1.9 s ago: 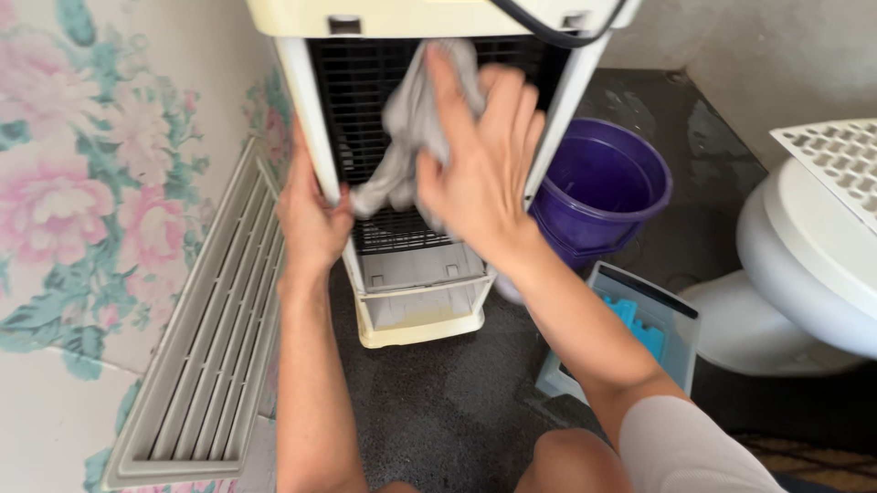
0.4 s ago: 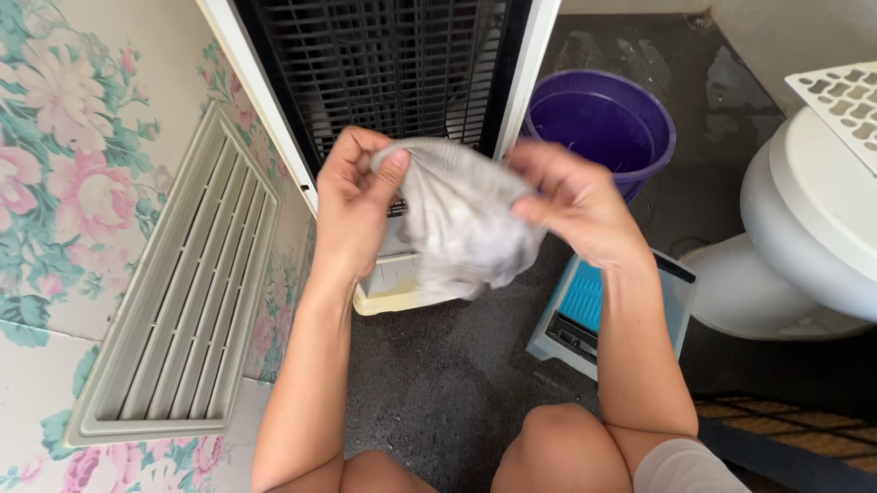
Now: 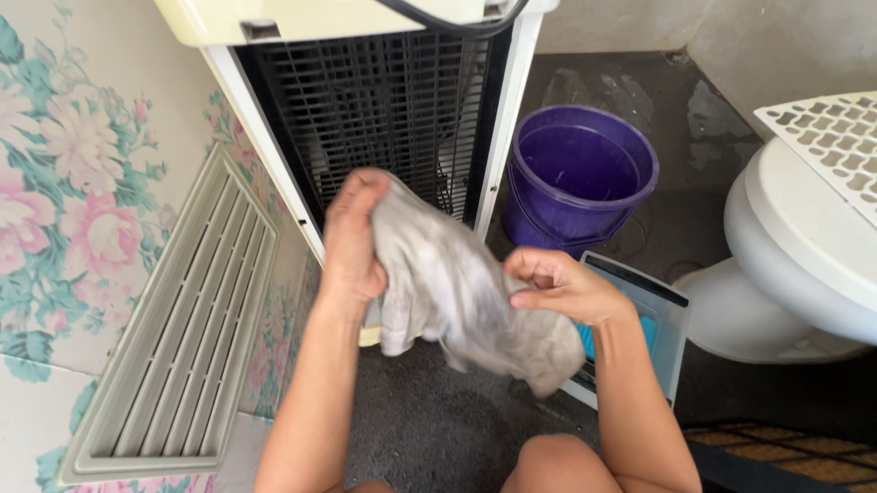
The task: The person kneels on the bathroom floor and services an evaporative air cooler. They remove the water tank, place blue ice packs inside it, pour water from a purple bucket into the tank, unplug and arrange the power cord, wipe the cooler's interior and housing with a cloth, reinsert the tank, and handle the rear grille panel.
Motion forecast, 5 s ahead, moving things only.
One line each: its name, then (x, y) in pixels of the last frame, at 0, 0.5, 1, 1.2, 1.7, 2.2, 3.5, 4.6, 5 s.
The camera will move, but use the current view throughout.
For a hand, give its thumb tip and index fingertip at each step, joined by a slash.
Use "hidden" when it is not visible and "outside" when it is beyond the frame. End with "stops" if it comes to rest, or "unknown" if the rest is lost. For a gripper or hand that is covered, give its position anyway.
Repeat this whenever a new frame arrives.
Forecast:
grey cleaning cloth: (459, 290) (564, 164) (478, 144) (455, 196) (415, 139) (322, 209) (491, 137) (489, 227) (476, 307)
left hand: (383, 180)/(389, 183) (329, 177)/(267, 140) (306, 191)/(274, 156) (306, 189)/(271, 152) (312, 196)/(280, 164) (343, 191)/(288, 161) (468, 221)/(469, 185) (316, 212)/(269, 186) (335, 256)/(289, 231)
right hand: (520, 296)/(514, 275) (486, 62)/(501, 25) (485, 103)/(502, 22) (480, 97)/(504, 7) (425, 145)/(414, 99) (311, 113)/(293, 38) (534, 48)/(564, 32) (502, 198)/(479, 159) (484, 278)/(495, 260)

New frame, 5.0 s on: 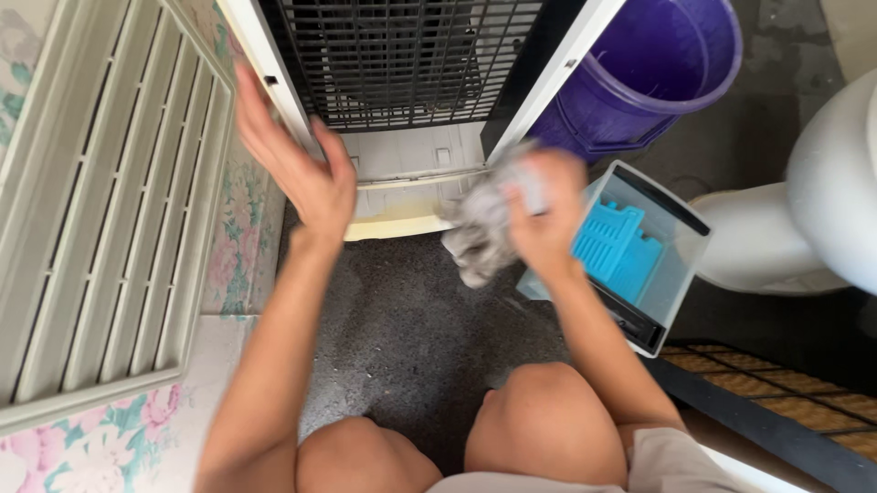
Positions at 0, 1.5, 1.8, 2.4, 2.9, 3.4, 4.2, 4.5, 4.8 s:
grey cleaning cloth: (491, 216) (324, 228) (348, 262) (365, 250) (459, 234) (366, 251) (365, 239) (448, 248) (548, 186)
left hand: (313, 128)/(245, 83) (306, 167)/(326, 136) (273, 171)/(321, 139) (278, 168)/(312, 142) (330, 169)/(305, 137) (325, 172)/(306, 140) (324, 175)/(312, 144) (322, 178)/(308, 148) (416, 217)/(410, 186)
right hand: (506, 182)/(526, 160) (333, 151)/(328, 116) (348, 210)/(325, 188) (361, 217)/(337, 204) (479, 177)/(482, 160) (351, 190)/(344, 174) (365, 191)/(356, 170) (473, 180)/(468, 155) (579, 149)/(602, 134)

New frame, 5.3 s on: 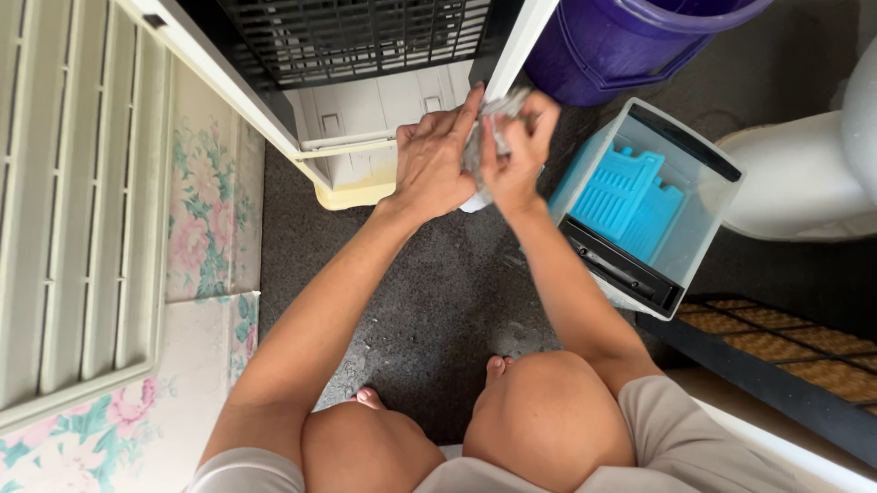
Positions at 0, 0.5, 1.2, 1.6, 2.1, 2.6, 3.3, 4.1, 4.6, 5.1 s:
grey cleaning cloth: (491, 137) (457, 218) (447, 246) (437, 269) (407, 174) (448, 320) (404, 234) (382, 209) (420, 113) (444, 95)
left hand: (457, 176)/(474, 89) (456, 184)/(474, 91) (437, 255)/(439, 244) (384, 252)/(410, 257) (408, 219)/(387, 196) (401, 223)/(413, 227) (344, 187)/(321, 167) (342, 190)/(303, 160) (383, 214)/(388, 163) (324, 162)/(271, 127)
right hand: (487, 114)/(500, 119) (457, 166)/(468, 167) (458, 240)/(456, 187) (464, 263)/(455, 231) (428, 136)/(431, 124) (416, 270)/(406, 233) (389, 225)/(357, 203) (395, 209)/(363, 193) (400, 165)/(397, 112) (425, 157)/(447, 125)

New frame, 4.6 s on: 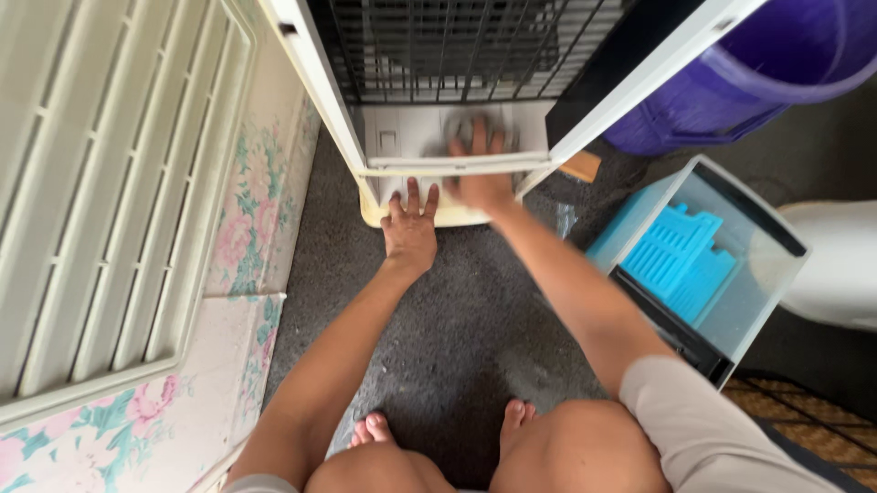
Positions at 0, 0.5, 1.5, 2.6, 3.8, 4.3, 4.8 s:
grey cleaning cloth: (473, 140) (544, 163) hidden (533, 85) (560, 359) (585, 343) (516, 357)
left hand: (419, 234)/(432, 184) (377, 177)/(334, 136) (345, 73)/outside (350, 87)/(285, 13) (488, 285)/(484, 283) (514, 282)/(505, 272) (599, 249)/(597, 222)
right hand: (444, 188)/(450, 136) (480, 186)/(508, 158) outside (499, 90)/(488, 88) (517, 293)/(505, 287) (538, 312)/(531, 291) (723, 298)/(735, 300)

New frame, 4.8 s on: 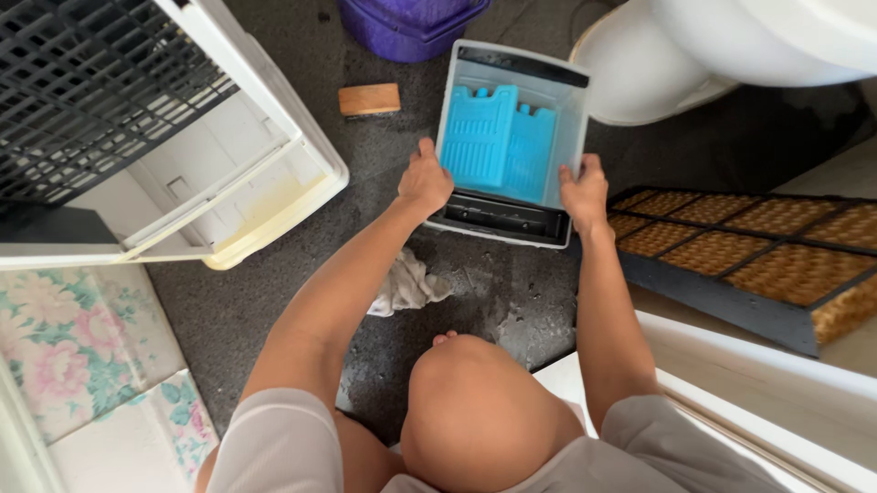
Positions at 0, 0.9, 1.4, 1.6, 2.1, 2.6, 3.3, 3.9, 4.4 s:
translucent water tank with blue ice packs: (510, 144) (427, 247) (342, 290) (328, 285) (315, 285) (303, 262) (250, 199) (234, 196) (233, 175)
left hand: (446, 167)/(431, 143) (373, 308)/(355, 297) (311, 360)/(291, 362) (303, 357)/(283, 360) (293, 360)/(273, 362) (278, 337)/(259, 341) (260, 316)/(129, 248) (277, 302)/(132, 235) (237, 236)/(142, 218)
right hand: (559, 155)/(572, 150) (515, 218)/(514, 194) (427, 232)/(416, 208) (413, 227)/(400, 205) (404, 229)/(391, 208) (392, 207)/(383, 188) (326, 124)/(324, 93) (374, 238)/(342, 100) (314, 179)/(321, 110)

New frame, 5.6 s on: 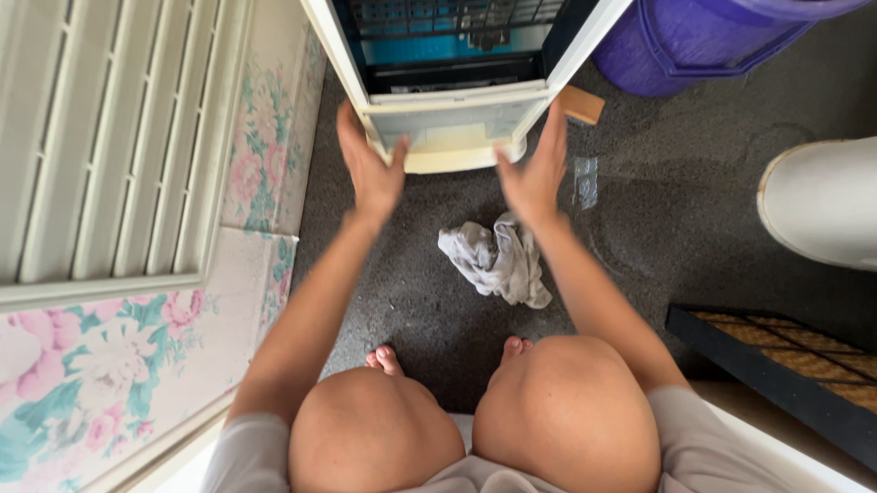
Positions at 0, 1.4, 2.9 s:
white perforated grille panel: hidden outside (631, 152)
left hand: (402, 141)/(351, 107) outside (631, 128)/(630, 95)
right hand: (492, 142)/(553, 95) outside (632, 259)/(650, 207)

